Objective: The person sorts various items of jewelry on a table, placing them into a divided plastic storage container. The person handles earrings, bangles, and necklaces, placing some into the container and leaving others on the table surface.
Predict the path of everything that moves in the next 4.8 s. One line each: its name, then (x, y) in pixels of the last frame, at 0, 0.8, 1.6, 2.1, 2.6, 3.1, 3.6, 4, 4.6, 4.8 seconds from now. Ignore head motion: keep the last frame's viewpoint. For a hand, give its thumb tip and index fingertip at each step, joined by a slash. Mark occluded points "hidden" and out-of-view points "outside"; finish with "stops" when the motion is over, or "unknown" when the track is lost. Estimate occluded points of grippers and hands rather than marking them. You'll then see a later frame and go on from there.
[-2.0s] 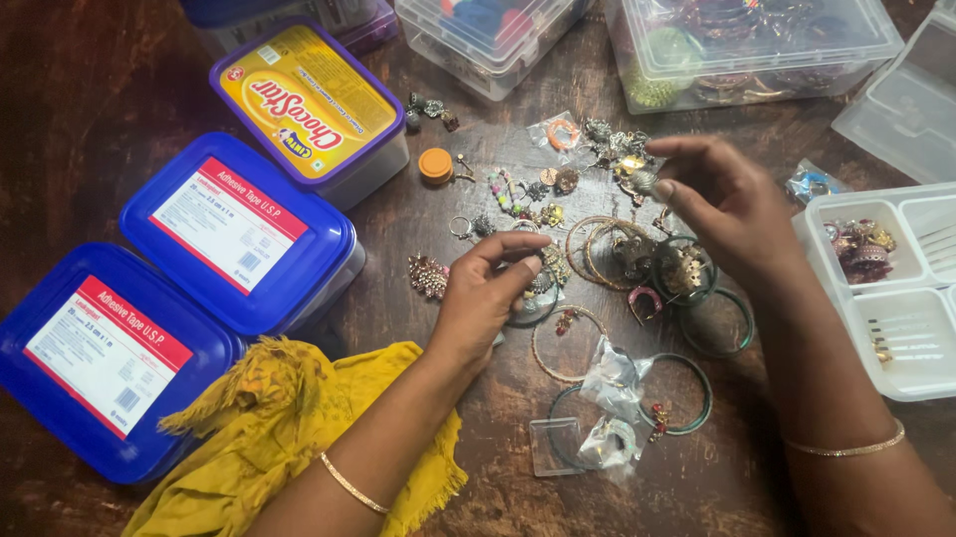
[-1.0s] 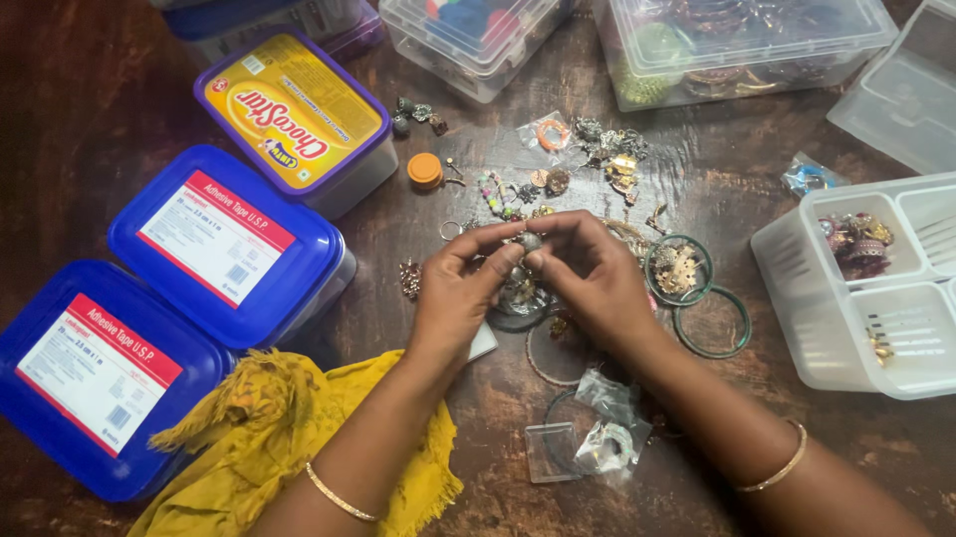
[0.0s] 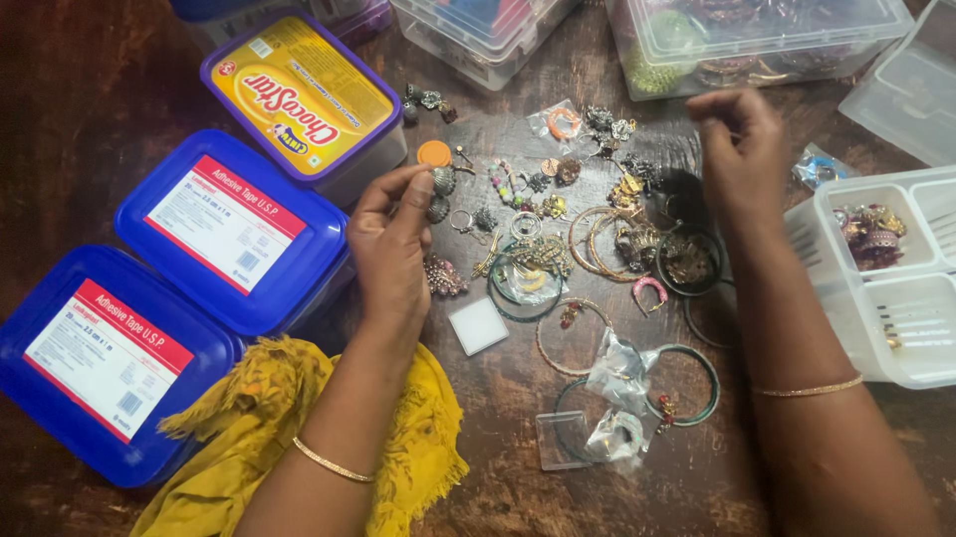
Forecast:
silver dome jhumka earring: (442, 186) (475, 200) (478, 204) (538, 243) (556, 270) (564, 272) (562, 265) (564, 254) stops
silver dome jhumka earring: hidden hidden (670, 210) (645, 254) (605, 256) (601, 245) (585, 244) (584, 245) (590, 239) (594, 233)
left hand: (424, 181)/(423, 172) (460, 195)/(458, 185) (464, 198)/(461, 190) (521, 237)/(523, 228) (546, 255)/(548, 253) (544, 256)/(547, 253) (544, 251)/(546, 249) (552, 254)/(554, 239) (554, 266)/(562, 234) (560, 267)/(575, 235)
right hand: (706, 121)/(697, 109) (679, 194)/(676, 178) (706, 174)/(718, 174) (645, 249)/(651, 237) (617, 238)/(608, 231) (609, 247)/(595, 222) (594, 249)/(588, 234) (587, 257)/(592, 238) (595, 245)/(597, 226) (600, 242)/(604, 224)

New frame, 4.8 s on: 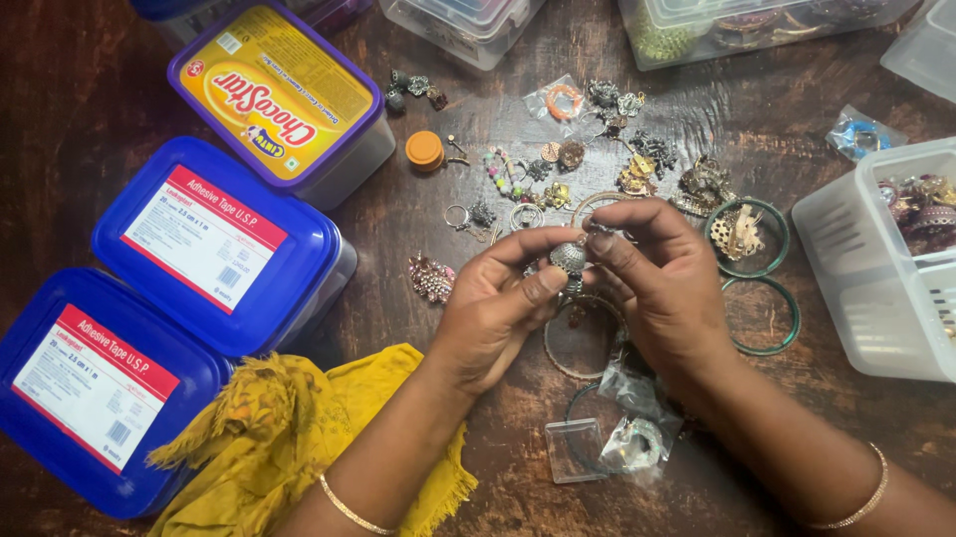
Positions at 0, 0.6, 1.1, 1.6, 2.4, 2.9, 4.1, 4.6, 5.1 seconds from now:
silver dome jhumka earring: (568, 260) (566, 263) (568, 263) (525, 284) hidden hidden (522, 311) (531, 304) (526, 295)
silver dome jhumka earring: (596, 233) (590, 247) (591, 247) (567, 261) (582, 255) (576, 259) (567, 290) (568, 281) (550, 297)
left hand: (558, 277)/(574, 237) (559, 282)/(567, 240) (560, 282)/(571, 243) (572, 287)/(572, 243) (538, 259)/(536, 242) (541, 269)/(544, 230) (511, 284)/(514, 270) (513, 276)/(518, 266) (535, 256)/(524, 248)
right hand: (603, 244)/(607, 221) (598, 249)/(589, 224) (598, 249)/(590, 222) (587, 264)/(591, 231) (600, 239)/(616, 214) (592, 246)/(607, 223) (585, 268)/(597, 229) (585, 259)/(593, 221) (555, 283)/(538, 239)

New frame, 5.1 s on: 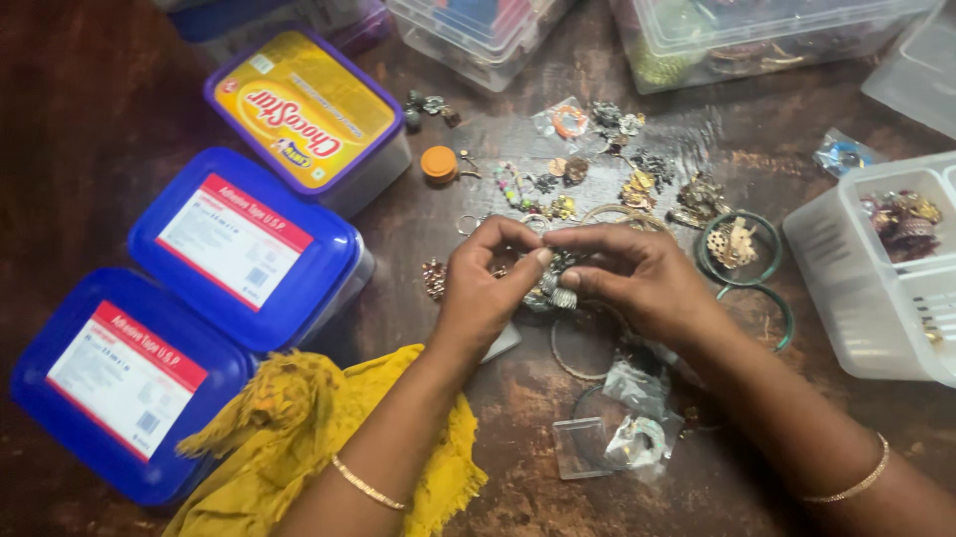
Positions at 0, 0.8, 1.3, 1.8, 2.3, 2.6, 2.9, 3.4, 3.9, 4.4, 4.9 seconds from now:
silver dome jhumka earring: (538, 291) (435, 115) (429, 136) stops
silver dome jhumka earring: (562, 291) (421, 105) (415, 117) stops
dark beaded dangling earring: (651, 167) (651, 167) (651, 167) (651, 167) (651, 167) (651, 167) (676, 182) (680, 203) (645, 207) (599, 234) (552, 260)
left hand: (547, 253)/(537, 246) (465, 235)/(446, 194) (520, 230)/(511, 209) (552, 255)/(547, 217) (550, 256)/(550, 233) (547, 257)/(547, 233) (544, 257)/(548, 236) (540, 253)/(542, 233) (542, 255)/(546, 234) (575, 265)/(569, 253) (541, 245)/(556, 238)
right hand: (567, 279)/(550, 238) (444, 83)/(439, 60) (596, 219)/(589, 204) (781, 194)/(785, 158) (706, 175)/(692, 152) (679, 173)/(676, 157) (662, 192)/(672, 178) (695, 182)/(697, 172) (693, 158)/(690, 153) (582, 245)/(582, 234) (656, 119)/(650, 100)

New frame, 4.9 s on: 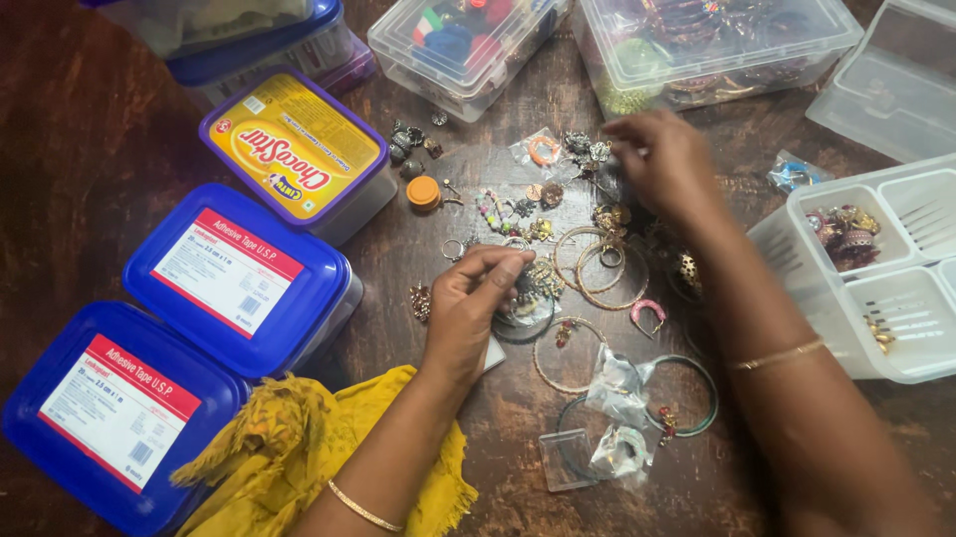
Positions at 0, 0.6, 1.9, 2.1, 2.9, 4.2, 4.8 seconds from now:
left hand: (515, 266)/(529, 260) (500, 263)/(512, 248) (501, 259)/(497, 254) (495, 256)/(493, 254) (473, 252)/(469, 251) stops
right hand: (617, 148)/(611, 132) (574, 180)/(571, 175) (504, 245)/(497, 231) (512, 239)/(503, 230) (497, 242)/(495, 236) stops

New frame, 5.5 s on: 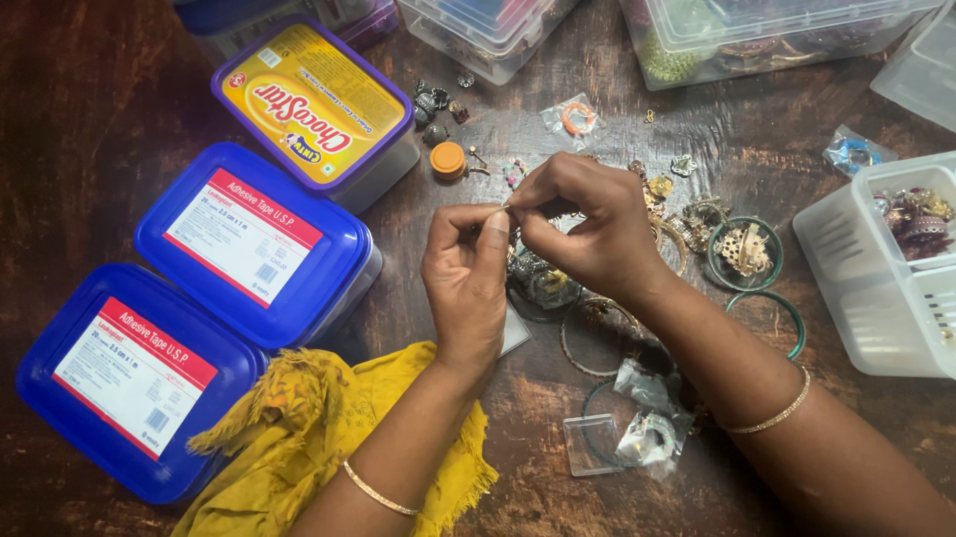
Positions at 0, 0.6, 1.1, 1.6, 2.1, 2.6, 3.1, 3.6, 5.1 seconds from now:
dark beaded dangling earring: hidden (445, 208) (418, 200) (511, 236) (633, 282) (799, 347) outside outside hidden
dark beaded dangling earring: hidden (498, 227) (535, 221) (566, 240) (611, 267) (840, 365) outside outside hidden
left hand: (500, 223)/(495, 222) (428, 188)/(421, 184) (400, 179)/(393, 174) (438, 186)/(431, 178) (544, 242)/(542, 231) (764, 320)/(763, 305) (936, 186)/(929, 183) (939, 231)/(929, 212) (867, 311)/(885, 283)
right hand: (524, 216)/(526, 206) (521, 222)/(507, 207) (542, 204)/(524, 185) (548, 281)/(543, 263) (614, 250)/(599, 231) (851, 326)/(852, 300) outside outside (921, 332)/(928, 308)

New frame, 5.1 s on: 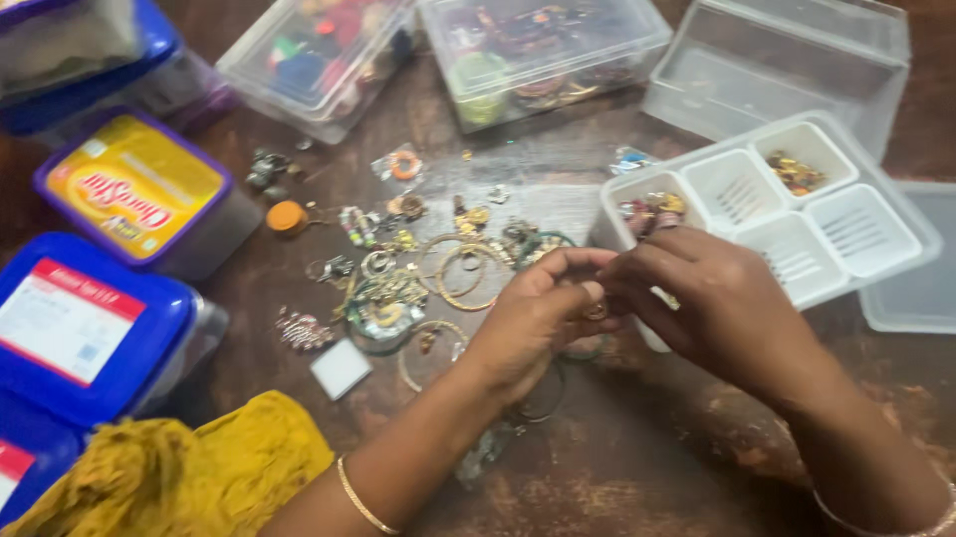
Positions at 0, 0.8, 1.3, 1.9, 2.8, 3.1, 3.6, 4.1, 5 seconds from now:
gold ornate earring: (472, 221) (483, 221) (475, 220) (449, 242) (481, 249) (699, 215) hidden hidden hidden
left hand: (595, 286)/(611, 262) (369, 227)/(366, 211) (377, 233)/(374, 207) (418, 246)/(429, 230) (468, 258)/(467, 242) (704, 220)/(699, 197) (788, 227)/(788, 220) (679, 240)/(696, 221) (436, 271)/(442, 258)
right hand: (620, 295)/(617, 276) (497, 205)/(489, 196) (488, 224)/(492, 214) (461, 227)/(459, 238) (503, 252)/(487, 232) (798, 174)/(776, 155) (818, 223)/(808, 208) (779, 223)/(762, 201) (574, 242)/(566, 228)

